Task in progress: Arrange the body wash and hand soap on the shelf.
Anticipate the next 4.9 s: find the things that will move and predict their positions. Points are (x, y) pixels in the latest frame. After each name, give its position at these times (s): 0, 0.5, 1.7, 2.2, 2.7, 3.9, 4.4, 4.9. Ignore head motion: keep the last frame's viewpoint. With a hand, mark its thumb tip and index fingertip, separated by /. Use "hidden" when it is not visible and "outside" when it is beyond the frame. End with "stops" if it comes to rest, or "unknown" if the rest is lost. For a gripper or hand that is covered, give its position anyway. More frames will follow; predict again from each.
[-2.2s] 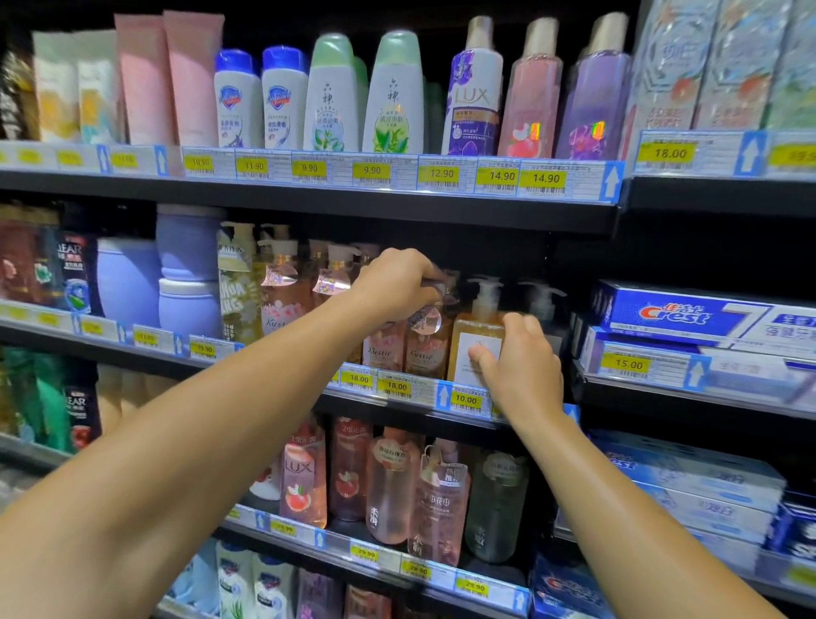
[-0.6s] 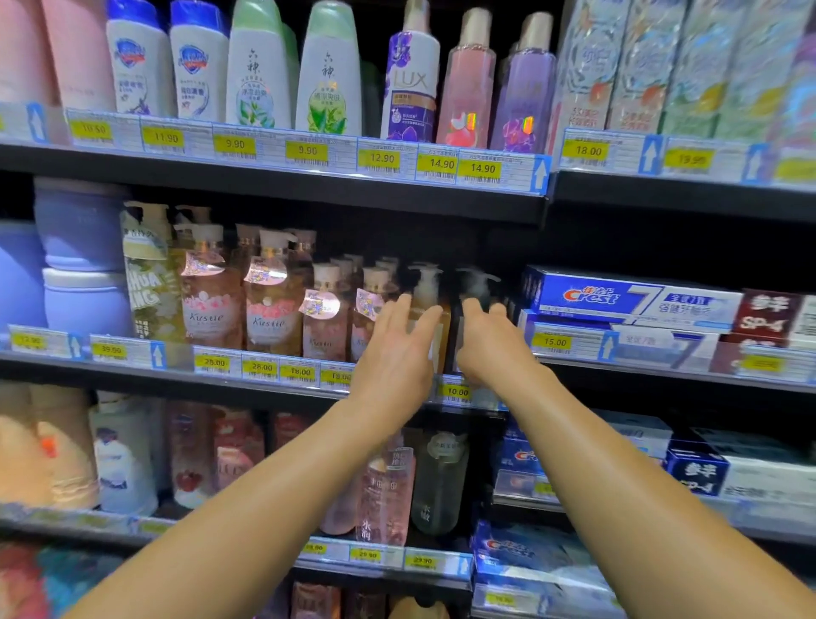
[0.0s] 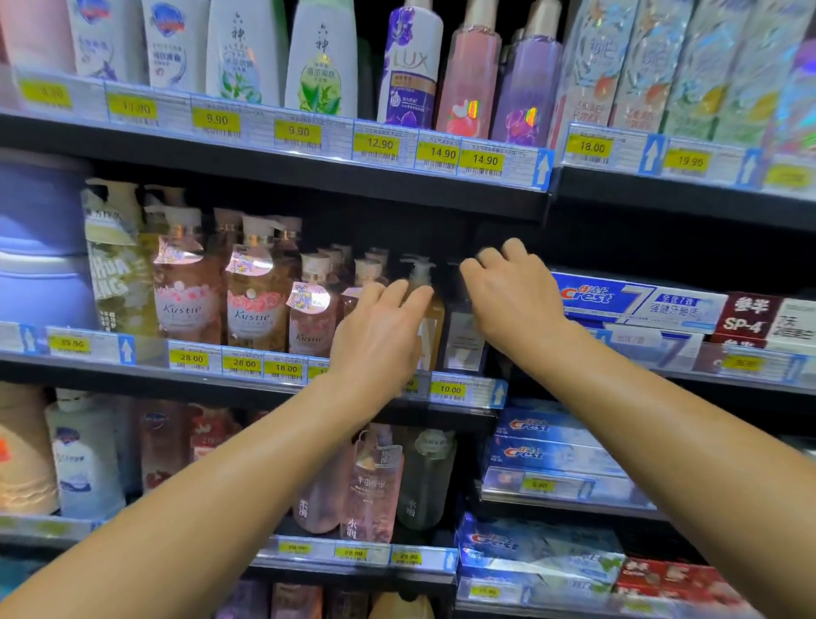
left hand: (405, 332)/(418, 282) (412, 326)/(433, 291) (412, 335)/(424, 301) (416, 334)/(424, 298) (417, 334)/(426, 298) (402, 344)/(421, 297) (404, 345)/(422, 297) (390, 384)/(391, 334)
right hand: (477, 293)/(474, 266) (471, 302)/(475, 268) (475, 278)/(477, 264) (474, 278)/(477, 265) (473, 278)/(478, 267) (470, 353)/(463, 309) (466, 355)/(463, 309) (439, 396)/(453, 347)

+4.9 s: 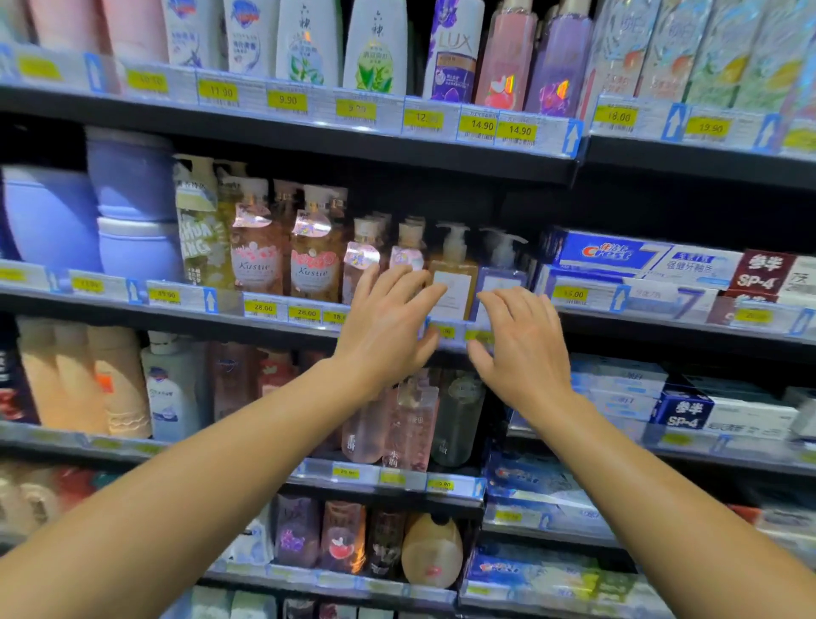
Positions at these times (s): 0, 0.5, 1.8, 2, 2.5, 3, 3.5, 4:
pink grapefruit LUX bottle: (274, 374) (274, 374) (274, 374) (265, 399) stops
left hand: (433, 328)/(434, 286) (262, 472)/(264, 421) (247, 419)/(216, 394) (254, 410)/(220, 399) (246, 413)/(216, 399) (244, 412)/(213, 404) stops
right hand: (474, 340)/(486, 299) (333, 486)/(348, 429) (264, 439)/(301, 409) (266, 434)/(295, 419) (268, 433)/(295, 428) (273, 427)/(298, 427) stops

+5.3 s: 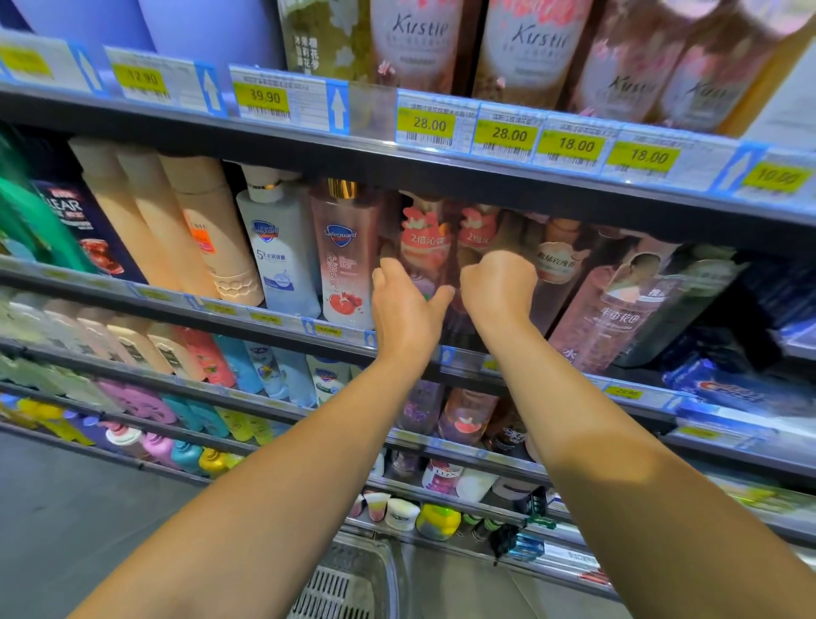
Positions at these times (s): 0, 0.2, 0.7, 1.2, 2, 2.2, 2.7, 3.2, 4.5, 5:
pink grapefruit LUX bottle: (473, 262) (471, 268) (473, 279) stops
frosted pink pump bottle: (551, 278) (551, 278) (551, 278) (551, 278) (551, 278) (551, 278) (551, 278) (543, 283) (549, 294) (542, 292)
clear pink bottle with hang tag: (609, 310) (609, 310) (609, 310) (609, 310) (609, 310) (609, 310) (609, 310) (608, 308) (623, 311) (644, 317)
left hand: (447, 284)/(408, 277) (438, 281)/(404, 274) (431, 279)/(398, 270) (433, 280)/(398, 271) (429, 276)/(397, 271) (432, 276)/(398, 266) (513, 324)/(494, 271) (581, 284)/(552, 278) (570, 270)/(567, 277) (637, 325)/(613, 265)
right hand: (485, 262)/(480, 273) (484, 272)/(479, 278) (474, 264)/(492, 276) (483, 265)/(503, 276) (491, 264)/(503, 280) (495, 266)/(507, 276) (601, 347)/(639, 313) (605, 316)/(652, 300) (602, 305)/(633, 300) (664, 330)/(709, 309)

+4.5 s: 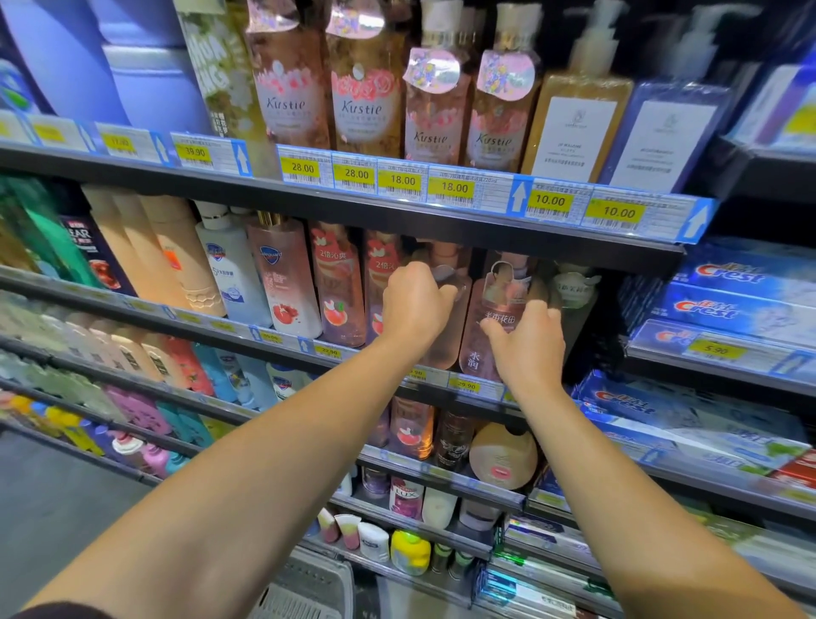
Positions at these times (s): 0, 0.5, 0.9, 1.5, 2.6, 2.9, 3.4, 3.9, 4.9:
clear pink bottle with hang tag: (497, 319) (498, 320) (509, 321) (503, 320) (499, 320) (498, 320) (515, 315) stops
gray-green pump bottle: (570, 309) (570, 309) (560, 316) (558, 320) (561, 328) (562, 327) (562, 330) (562, 330) hidden
left hand: (450, 283)/(445, 289) (491, 327)/(472, 277) (525, 318)/(499, 299) (520, 307)/(493, 301) (519, 306)/(498, 308) (519, 303)/(497, 301) (494, 349)/(479, 292) (302, 462)/(305, 406) (245, 519)/(248, 475)
right hand: (484, 315)/(515, 312) (532, 336)/(575, 319) (534, 331)/(593, 312) (537, 338)/(576, 326) (541, 340)/(582, 336) (541, 348)/(589, 344) (491, 402)/(532, 371) (357, 483)/(393, 434) (295, 541)/(322, 501)

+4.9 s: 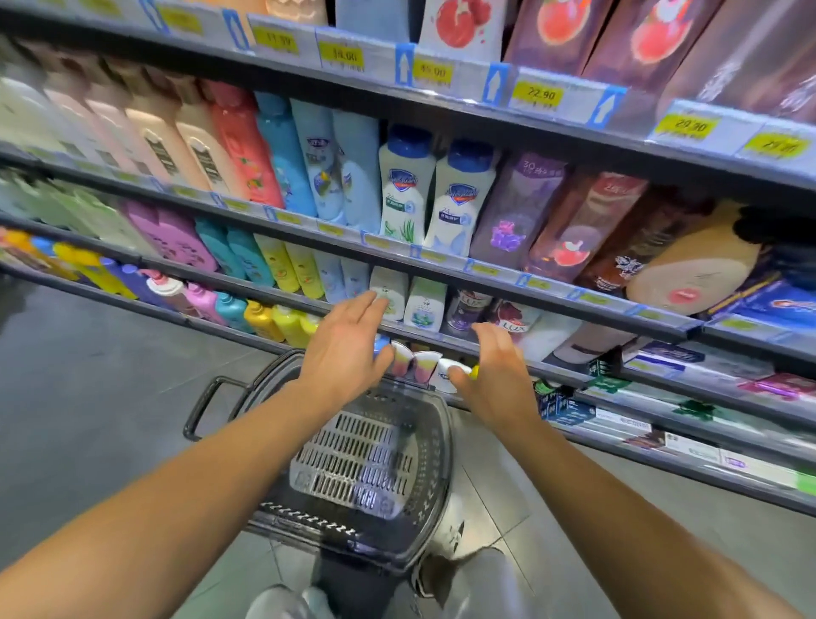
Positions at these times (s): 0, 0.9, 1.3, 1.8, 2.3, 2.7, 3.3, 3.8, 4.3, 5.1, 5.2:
purple and white LUX pump bottle: (467, 310) (467, 310) (467, 310) (467, 310) (467, 310) (467, 310) (467, 310) (467, 310) (474, 307) (475, 295) (473, 295)
left hand: (390, 343)/(380, 294) (407, 313)/(395, 283) (395, 288)/(384, 275) (403, 286)/(383, 274) (403, 283)/(387, 276) (401, 284)/(386, 271) (400, 285)/(385, 275) (427, 309)/(420, 279) (492, 313)/(472, 298) (490, 296)/(460, 268) (487, 297)/(463, 274)
right hand: (451, 366)/(474, 325) (440, 325)/(460, 299) (421, 307)/(444, 298) (423, 310)/(443, 302) (423, 309)/(445, 300) (423, 309)/(444, 301) (422, 312)/(445, 301) (463, 330)/(488, 311) (510, 329)/(543, 314) (508, 317)/(528, 316) (507, 317)/(526, 317)

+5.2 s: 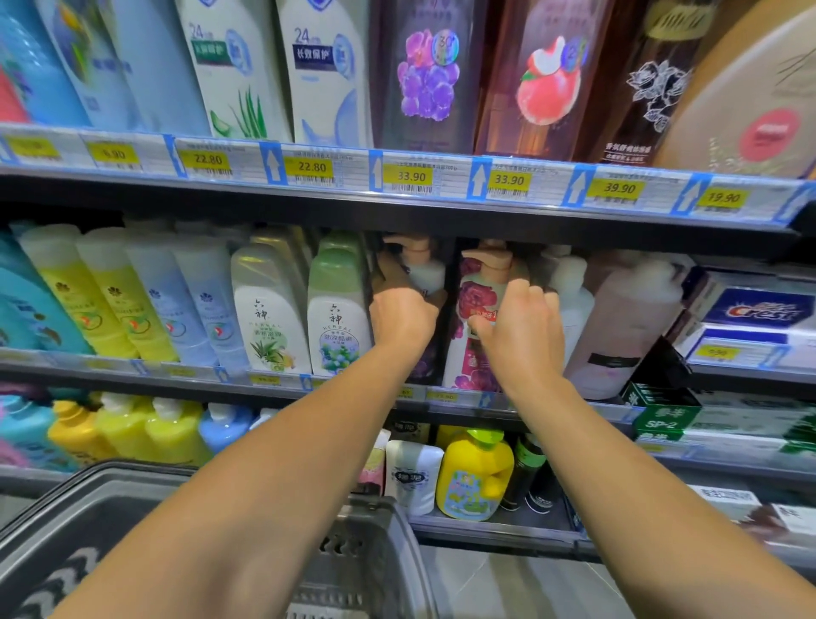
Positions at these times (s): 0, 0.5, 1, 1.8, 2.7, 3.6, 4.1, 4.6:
white pump bottle: (566, 310) (566, 310) (566, 310) (566, 310) (566, 310) (561, 326) stops
left hand: (436, 295)/(392, 269) (428, 308)/(412, 319) (442, 306)/(408, 307) (437, 323)/(397, 285) (586, 346)/(543, 283) (590, 321)/(542, 313) (584, 317)/(544, 314) (585, 317)/(554, 317)
right hand: (474, 312)/(504, 302) (474, 310)/(504, 301) (476, 309)/(504, 298) (490, 320)/(522, 278) (627, 349)/(672, 300) (607, 307)/(622, 327) (614, 301)/(634, 321) (614, 304)/(642, 314)

